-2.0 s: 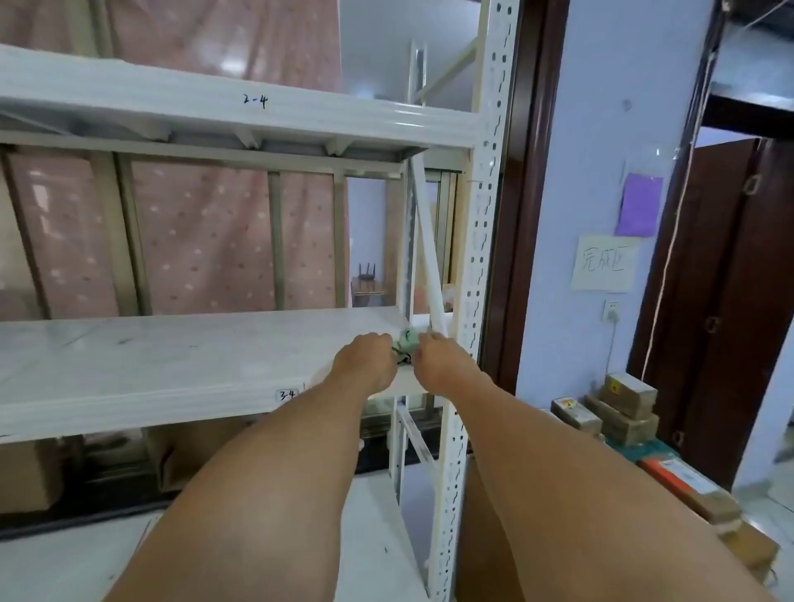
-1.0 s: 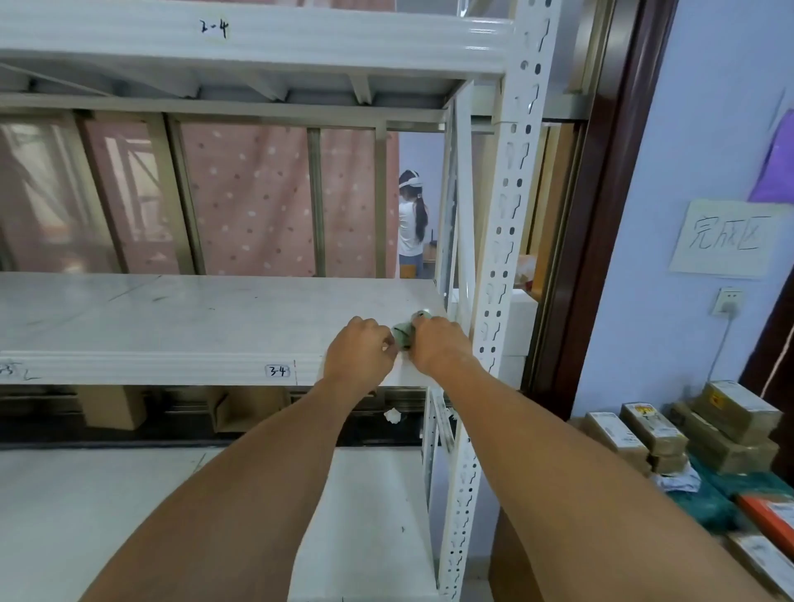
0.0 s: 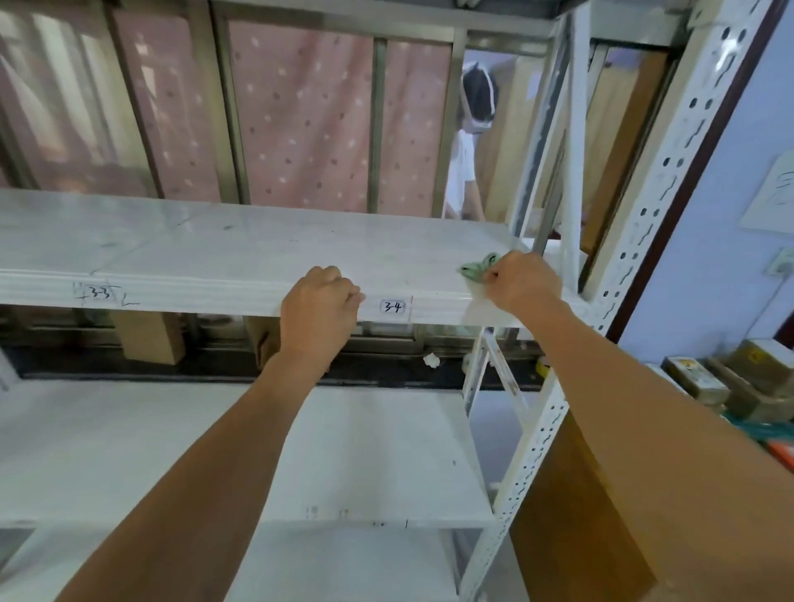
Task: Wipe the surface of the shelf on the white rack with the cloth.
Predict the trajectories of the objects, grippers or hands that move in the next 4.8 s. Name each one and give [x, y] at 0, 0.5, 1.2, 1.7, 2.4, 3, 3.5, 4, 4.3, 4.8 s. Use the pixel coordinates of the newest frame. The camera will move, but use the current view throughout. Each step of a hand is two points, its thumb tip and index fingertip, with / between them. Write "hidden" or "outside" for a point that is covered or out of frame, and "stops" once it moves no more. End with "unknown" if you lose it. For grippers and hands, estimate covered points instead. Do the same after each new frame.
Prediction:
green cleaning cloth: [479, 268] [499, 249] [495, 245] [420, 243] [508, 230] [493, 227] [410, 248] [498, 252] [488, 234] [390, 237]
right hand: [499, 270]/[510, 275] [495, 241]/[510, 253] [495, 243]/[496, 246] [422, 246]/[418, 240] [507, 228]/[521, 236] [500, 225]/[497, 232] [403, 245]/[392, 241] [492, 242]/[490, 246] [483, 225]/[485, 235] [387, 236]/[372, 234]

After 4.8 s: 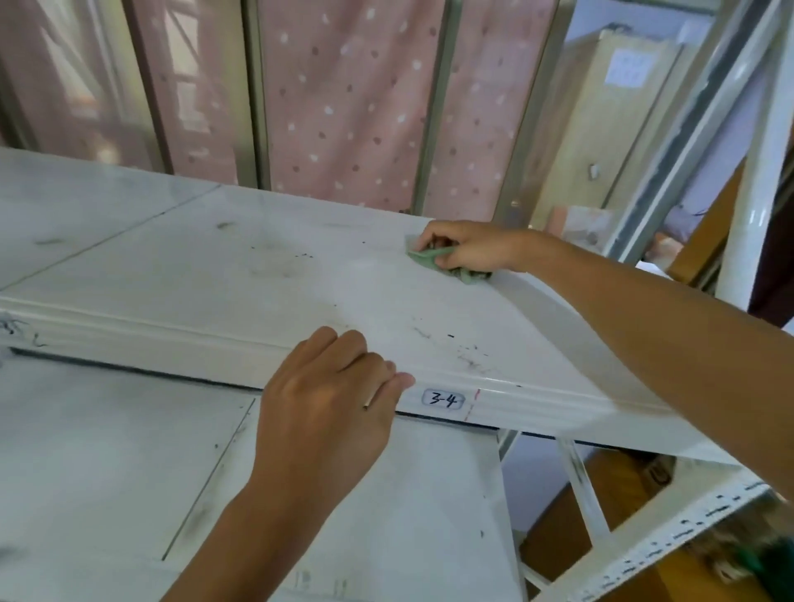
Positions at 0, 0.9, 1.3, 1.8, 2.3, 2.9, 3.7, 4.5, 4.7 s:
green cleaning cloth: [443, 262] [453, 226] [382, 292] [434, 234] [305, 216] [303, 249] [201, 262] outside outside
left hand: [399, 358]/[375, 385] [400, 361]/[382, 380] [399, 367]/[379, 384] [200, 342]/[180, 323] [124, 329]/[114, 316] [126, 331]/[112, 318] [127, 332]/[116, 317] outside outside
right hand: [440, 261]/[418, 254] [451, 224]/[438, 218] [385, 295]/[357, 288] [423, 231]/[429, 222] [310, 218]/[296, 211] [309, 252]/[291, 243] [227, 264]/[195, 260] outside outside

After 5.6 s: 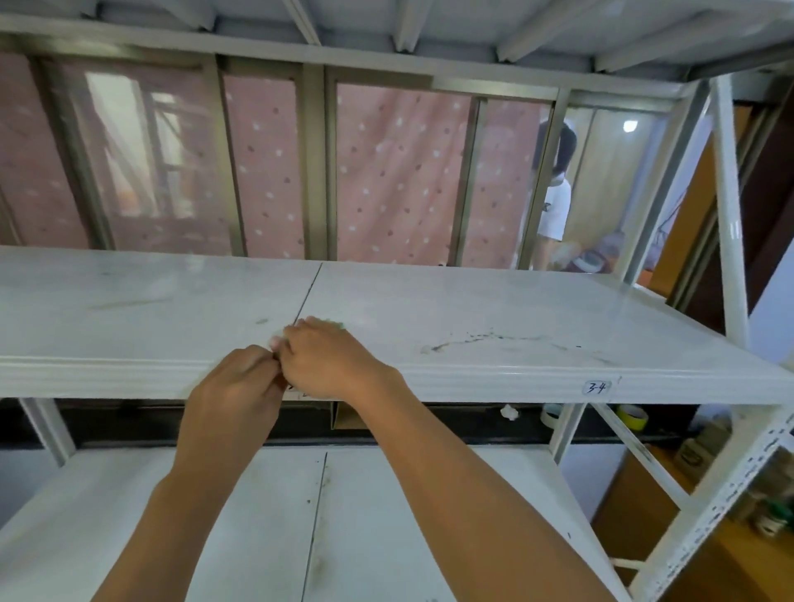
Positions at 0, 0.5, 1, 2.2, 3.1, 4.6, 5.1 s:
green cleaning cloth: [284, 351] [344, 337] [386, 296] [427, 277] [603, 284] [712, 349] [561, 340]
left hand: [265, 379]/[270, 389] [276, 364]/[280, 378] [390, 382]/[372, 363] [422, 359]/[379, 364] [530, 370]/[508, 365] [523, 376]/[497, 367] [410, 376]/[361, 353]
right hand: [284, 343]/[293, 356] [340, 347]/[342, 324] [380, 297]/[385, 281] [425, 279]/[416, 269] [604, 279]/[603, 281] [727, 347]/[711, 341] [558, 349]/[544, 325]

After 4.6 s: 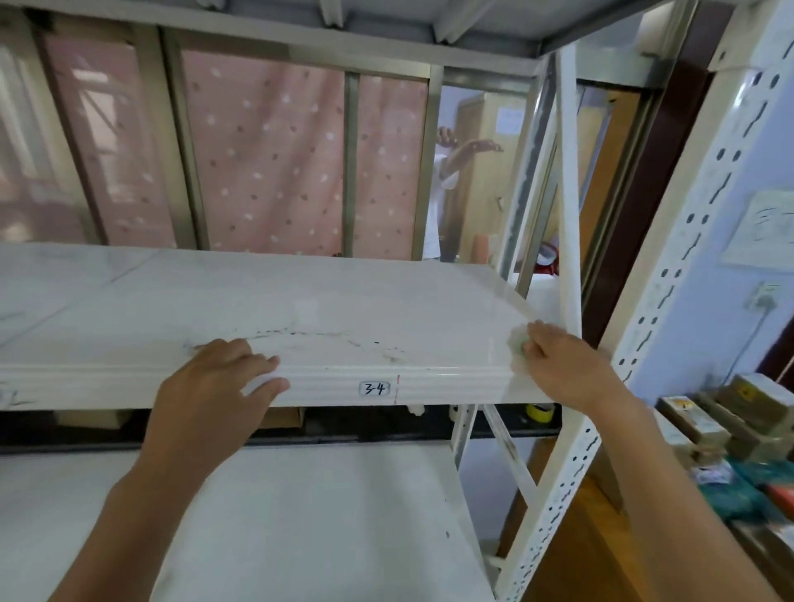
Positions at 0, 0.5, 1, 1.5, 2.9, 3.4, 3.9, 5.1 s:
green cleaning cloth: [524, 344] [334, 336] [415, 349] [267, 335] [236, 317] [168, 351] [173, 334] [524, 334]
left hand: [280, 377]/[267, 367] [123, 380]/[83, 353] [116, 375]/[80, 361] [120, 378]/[84, 361] [122, 381]/[87, 363] [134, 388]/[88, 368] [121, 381]/[89, 363] [282, 368]/[273, 339]
right hand: [530, 342]/[528, 335] [315, 347]/[330, 319] [406, 360]/[424, 340] [292, 350]/[275, 326] [276, 318]/[228, 312] [221, 337]/[161, 353] [223, 323]/[172, 337] [544, 346]/[525, 331]

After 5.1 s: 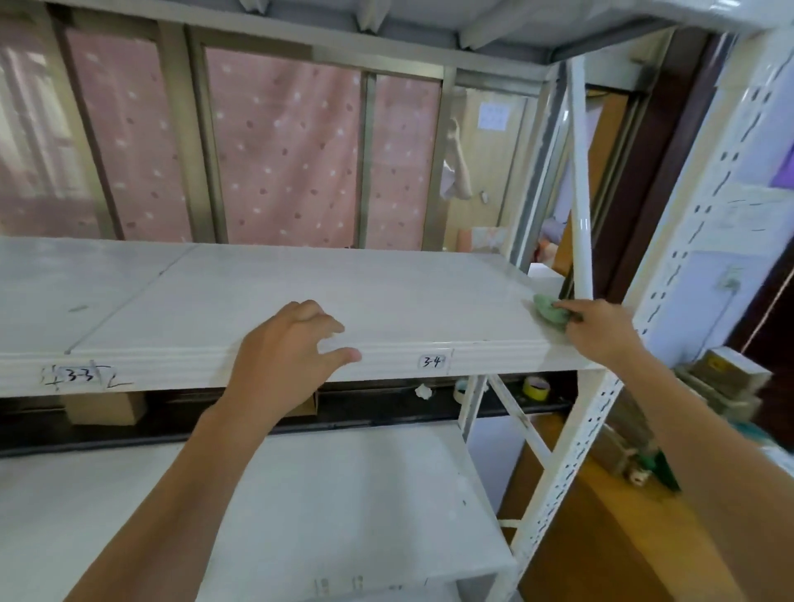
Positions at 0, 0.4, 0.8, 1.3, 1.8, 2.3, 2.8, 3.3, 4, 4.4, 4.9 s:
green cleaning cloth: [552, 312] [424, 319] [391, 323] [536, 310] [142, 323] [84, 363] [144, 324] [258, 249] [497, 262] [498, 301] [381, 307]
left hand: [362, 343]/[346, 320] [363, 347]/[340, 340] [310, 359]/[293, 348] [293, 357]/[277, 353] [84, 373]/[71, 356] [49, 384]/[50, 373] [111, 353]/[108, 358] [321, 327]/[314, 299] [329, 324]/[313, 326] [325, 327]/[314, 326] [228, 337]/[231, 345]
right hand: [572, 320]/[552, 309] [419, 331]/[420, 334] [404, 345]/[387, 331] [552, 318]/[551, 328] [153, 357]/[157, 338] [110, 370]/[82, 359] [191, 314]/[144, 315] [270, 253]/[268, 249] [506, 271]/[505, 264] [529, 310]/[506, 304] [402, 328]/[392, 323]

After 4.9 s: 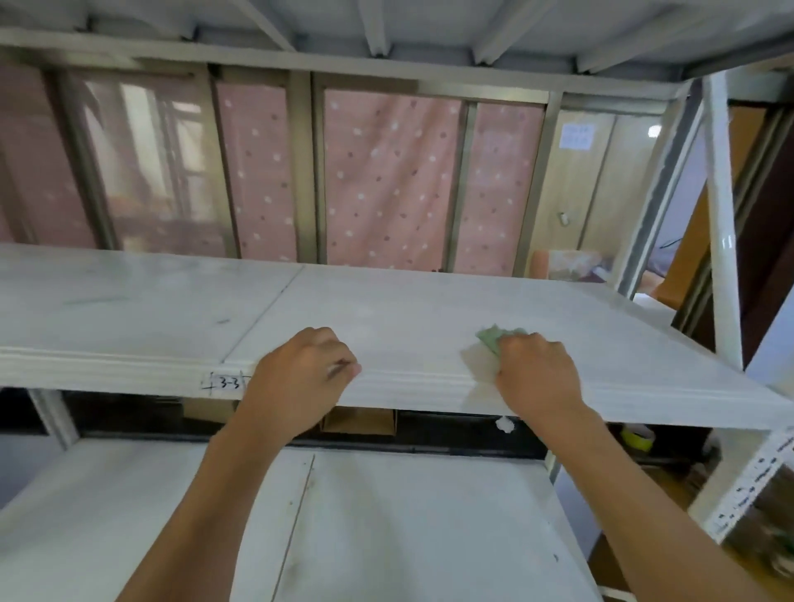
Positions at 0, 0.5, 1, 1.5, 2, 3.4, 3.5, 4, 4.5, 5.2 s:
green cleaning cloth: [498, 339] [229, 344] [255, 295] [240, 303] [54, 323] [96, 303] [122, 300] [268, 263] [88, 299] [157, 261]
left hand: [354, 360]/[354, 367] [151, 412]/[172, 393] [51, 369]/[56, 352] outside outside outside outside outside stops
right hand: [522, 363]/[507, 356] [239, 375]/[236, 356] [271, 302]/[261, 298] [244, 315]/[254, 306] [68, 339]/[65, 310] [112, 316]/[105, 303] [138, 309]/[131, 297] [269, 265]/[273, 261] [112, 307]/[91, 294] [171, 267]/[167, 260]

